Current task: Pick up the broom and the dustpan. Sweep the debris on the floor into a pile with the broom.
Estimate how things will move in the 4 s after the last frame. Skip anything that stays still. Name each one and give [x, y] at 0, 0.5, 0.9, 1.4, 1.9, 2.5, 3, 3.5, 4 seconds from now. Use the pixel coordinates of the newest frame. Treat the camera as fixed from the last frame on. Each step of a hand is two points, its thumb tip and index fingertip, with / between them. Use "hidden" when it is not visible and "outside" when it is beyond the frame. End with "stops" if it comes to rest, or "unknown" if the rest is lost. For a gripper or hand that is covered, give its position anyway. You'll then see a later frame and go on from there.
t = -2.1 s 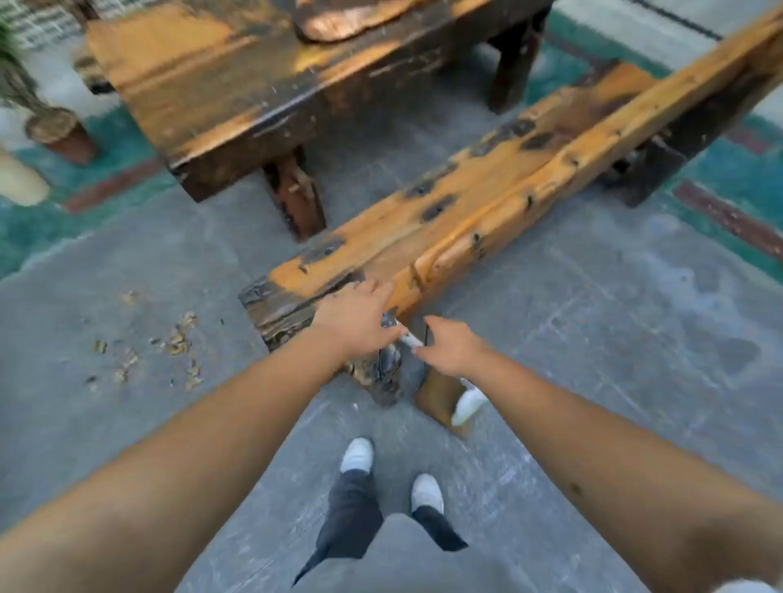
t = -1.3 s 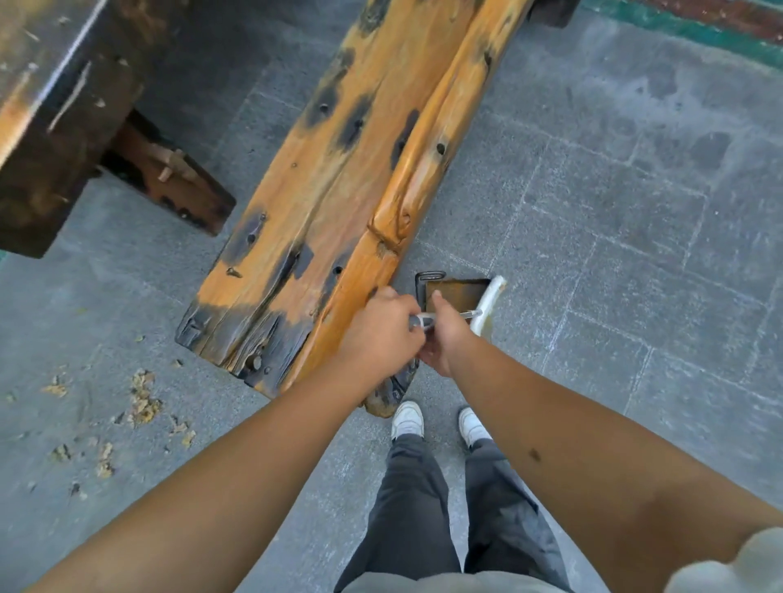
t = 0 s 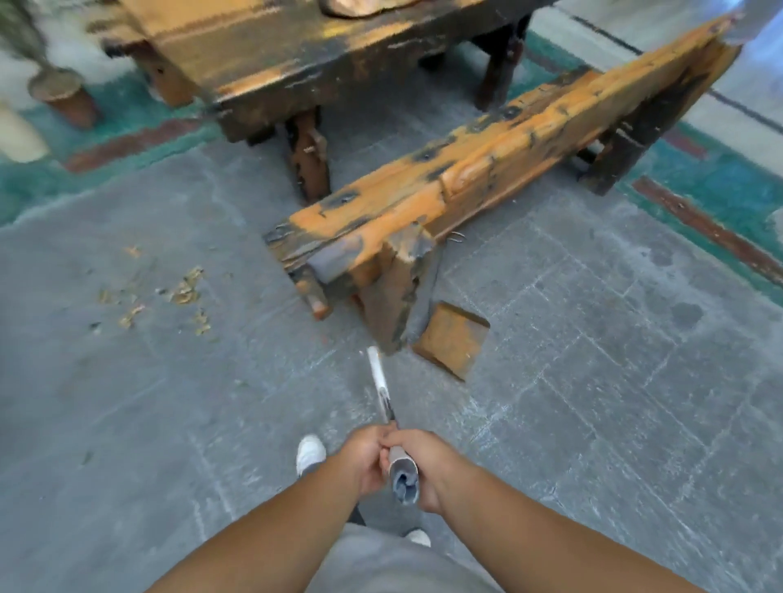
white broom with metal handle: [387, 407] [133, 383] outside outside outside [9, 233] [23, 297] [38, 242] [70, 220]
left hand: [397, 432]/[409, 442] [175, 397]/[180, 406] [38, 357]/[37, 351] outside [8, 218]/[3, 214] [29, 261]/[24, 255] [44, 331]/[36, 326] [57, 269]/[57, 269] [79, 243]/[75, 241]
right hand: [384, 440]/[381, 448] [143, 448]/[146, 452] outside outside outside outside/[9, 249] outside/[9, 318] [24, 281]/[38, 268] [56, 246]/[63, 241]

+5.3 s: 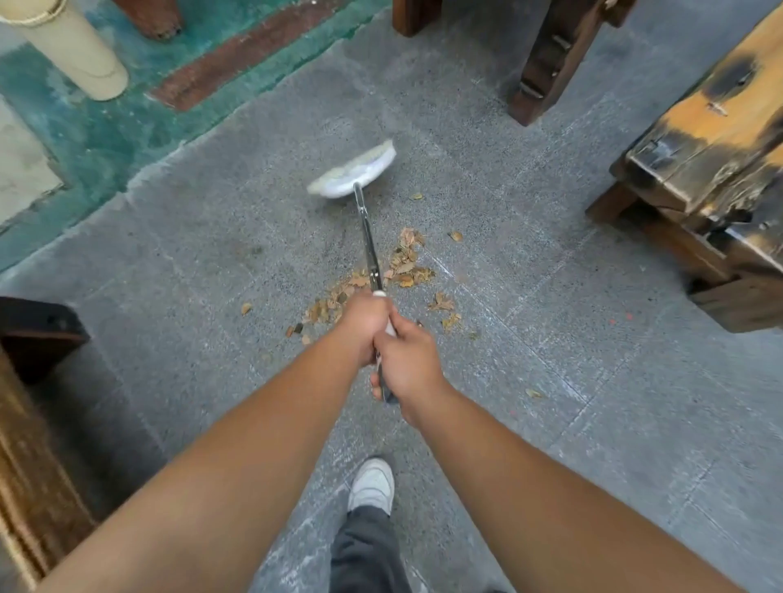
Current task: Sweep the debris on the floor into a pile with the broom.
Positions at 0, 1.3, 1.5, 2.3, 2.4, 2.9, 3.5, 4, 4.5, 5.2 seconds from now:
white broom with metal handle: [369, 251] [408, 384] [408, 345] [354, 214] [358, 229] [391, 353] [398, 244] [377, 349] [396, 355] [346, 374]
left hand: [387, 310]/[394, 305] [417, 460]/[430, 461] [421, 427]/[429, 423] [360, 261]/[365, 264] [365, 284]/[371, 285] [402, 438]/[411, 438] [393, 296]/[396, 299] [361, 418]/[372, 417] [379, 426]/[388, 427] [313, 436]/[322, 442]
right hand: [381, 337]/[381, 303] [413, 514]/[405, 469] [418, 484]/[414, 431] [350, 273]/[352, 255] [355, 296]/[362, 273] [393, 490]/[388, 443] [380, 310]/[388, 286] [344, 453]/[357, 411] [356, 476]/[371, 426] [271, 477]/[302, 437]

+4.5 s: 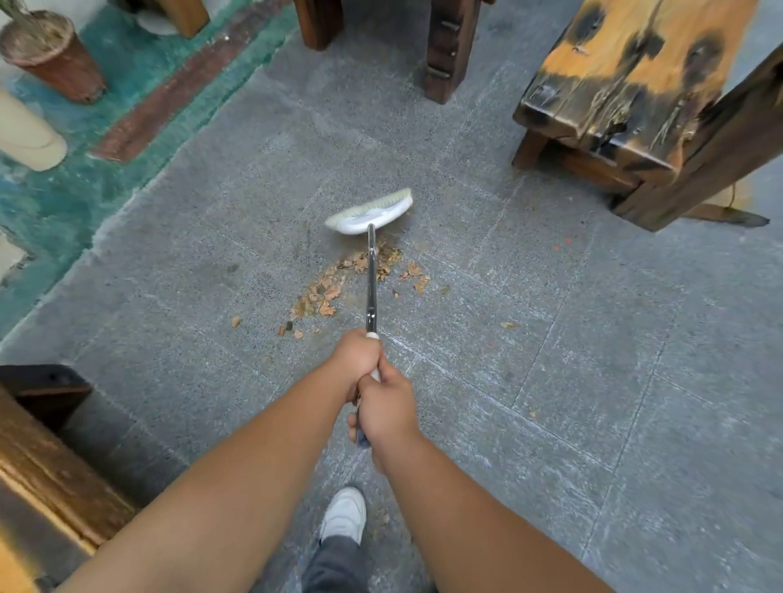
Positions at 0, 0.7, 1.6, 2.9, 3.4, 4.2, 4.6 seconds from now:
white broom with metal handle: [372, 287] [338, 320] [157, 363] [445, 287] [437, 486] [577, 547] [542, 337]
left hand: [375, 351]/[382, 350] [324, 380]/[333, 383] [201, 387]/[207, 384] [483, 300]/[479, 294] [479, 475]/[474, 470] [578, 501]/[564, 499] [545, 309]/[549, 298]
right hand: [364, 379]/[366, 344] [298, 407]/[315, 375] [173, 424]/[176, 426] [539, 304]/[514, 296] [536, 502]/[508, 491] [630, 486]/[614, 490] [593, 283]/[594, 291]

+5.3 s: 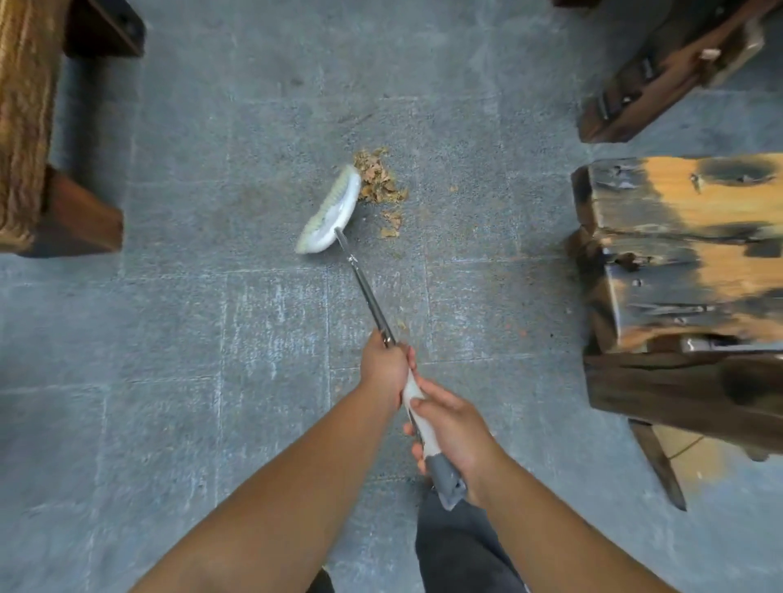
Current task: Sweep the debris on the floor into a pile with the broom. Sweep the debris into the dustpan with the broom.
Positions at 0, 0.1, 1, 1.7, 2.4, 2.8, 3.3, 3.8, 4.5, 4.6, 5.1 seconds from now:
white broom with metal handle: [372, 303] [358, 326] outside outside [345, 360] [353, 335] [344, 336] [339, 347] [423, 394] [455, 430] outside
left hand: [400, 355]/[404, 344] [384, 380]/[388, 372] outside outside [336, 401]/[344, 385] [346, 377]/[354, 374] [344, 373]/[350, 361] [347, 389]/[352, 370] [420, 434]/[429, 449] [445, 468]/[454, 491] outside
right hand: [413, 403]/[411, 374] [386, 436]/[389, 408] outside outside [306, 466]/[321, 425] [318, 454]/[333, 406] [306, 420]/[331, 385] [307, 464]/[327, 409] [392, 519]/[407, 465] [419, 565]/[424, 519] outside

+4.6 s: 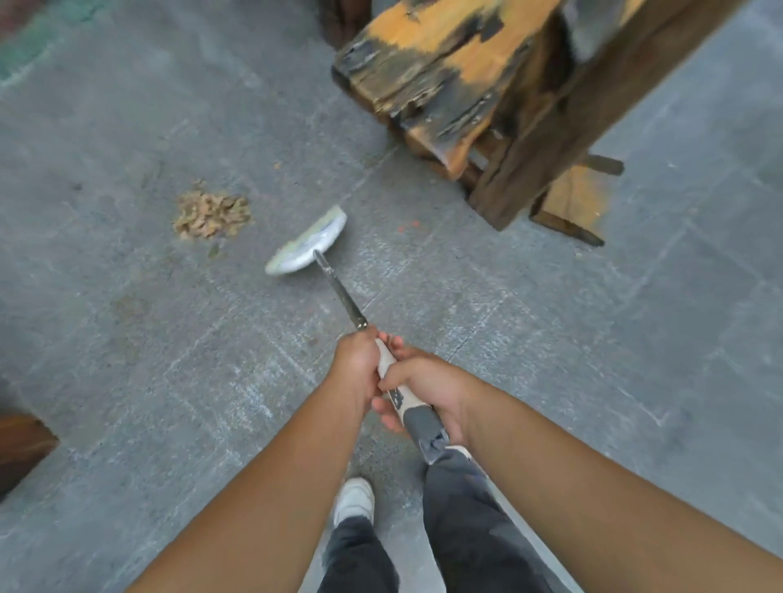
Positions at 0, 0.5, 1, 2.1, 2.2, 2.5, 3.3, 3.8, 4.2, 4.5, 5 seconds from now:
white broom with metal handle: [347, 301] [571, 356] outside outside outside outside outside outside outside outside [638, 355]
rusty metal dustpan with long handle: [576, 200] [576, 200] [576, 200] [576, 200] [576, 200] [569, 195] [602, 216] [621, 246] [583, 286] [524, 302] [389, 342]
left hand: [377, 334]/[385, 338] [578, 399]/[601, 424] outside outside outside [732, 3]/[698, 17] outside outside outside [772, 202]/[777, 216] [390, 379]/[421, 375]
right hand: [380, 389]/[367, 365] [592, 460]/[578, 445] outside outside outside outside/[772, 75] outside outside outside outside [764, 402]/[674, 368]

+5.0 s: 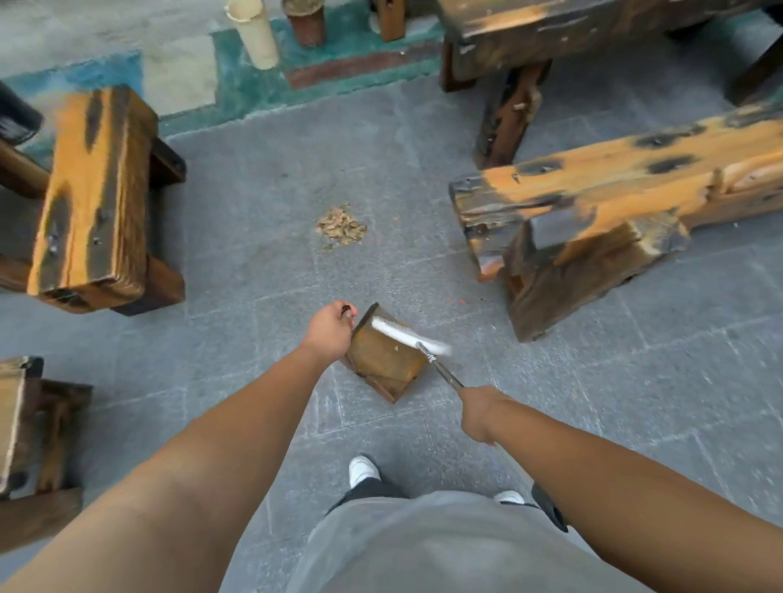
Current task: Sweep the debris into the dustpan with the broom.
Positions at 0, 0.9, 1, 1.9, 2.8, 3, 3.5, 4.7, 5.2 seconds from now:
white broom with metal handle: [450, 378] [346, 190] [346, 184] [338, 221] [306, 265] [312, 262] [310, 253] [312, 257] [315, 223]
rusty metal dustpan with long handle: [387, 357] [304, 289] [302, 286] [297, 282] [295, 292] [295, 292] [297, 290] [295, 287] [290, 283]
left hand: [342, 312]/[353, 318] [242, 192]/[247, 198] [245, 183]/[249, 190] [260, 136]/[257, 152] [252, 167]/[256, 178] [241, 179]/[246, 189] [223, 184]/[230, 195] [220, 177]/[226, 186] [206, 173]/[212, 183]
right hand: [481, 422]/[470, 401] [353, 199]/[358, 203] [351, 196]/[357, 201] [342, 232]/[345, 235] [321, 280]/[320, 277] [329, 270]/[322, 267] [321, 263]/[321, 262] [320, 268]/[315, 264] [320, 235]/[320, 229]

